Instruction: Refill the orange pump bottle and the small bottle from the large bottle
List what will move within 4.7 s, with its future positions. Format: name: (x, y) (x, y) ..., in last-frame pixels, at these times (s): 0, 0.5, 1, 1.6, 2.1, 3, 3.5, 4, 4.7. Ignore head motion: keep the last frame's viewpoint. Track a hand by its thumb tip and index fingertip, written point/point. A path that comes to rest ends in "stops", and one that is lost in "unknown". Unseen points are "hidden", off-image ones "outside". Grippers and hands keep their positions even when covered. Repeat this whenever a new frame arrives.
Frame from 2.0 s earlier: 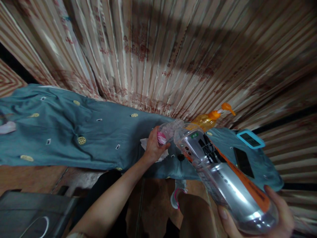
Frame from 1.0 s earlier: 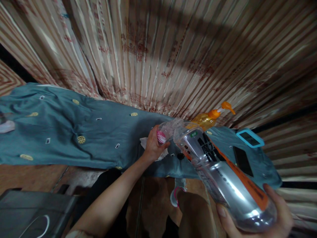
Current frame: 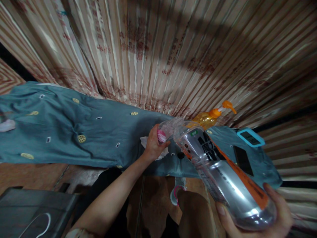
left hand: (169, 142)/(160, 125) (170, 142)/(161, 125) (170, 142)/(161, 125) (169, 142)/(160, 125) (170, 142)/(160, 125) (170, 142)/(160, 125) (170, 142)/(159, 124) (171, 139)/(161, 122) (172, 135)/(162, 120)
right hand: (207, 199)/(274, 191) (207, 198)/(273, 191) (211, 197)/(274, 189) (209, 196)/(274, 190) (204, 198)/(273, 189) (205, 197)/(271, 188) (205, 195)/(268, 187) stops

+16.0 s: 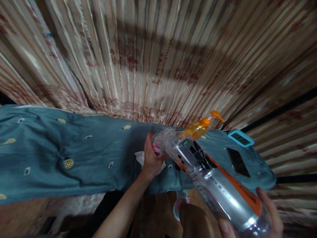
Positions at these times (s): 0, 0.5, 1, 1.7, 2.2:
large clear bottle with silver and orange label: hidden (223, 183) (220, 182) (217, 181) (216, 181)

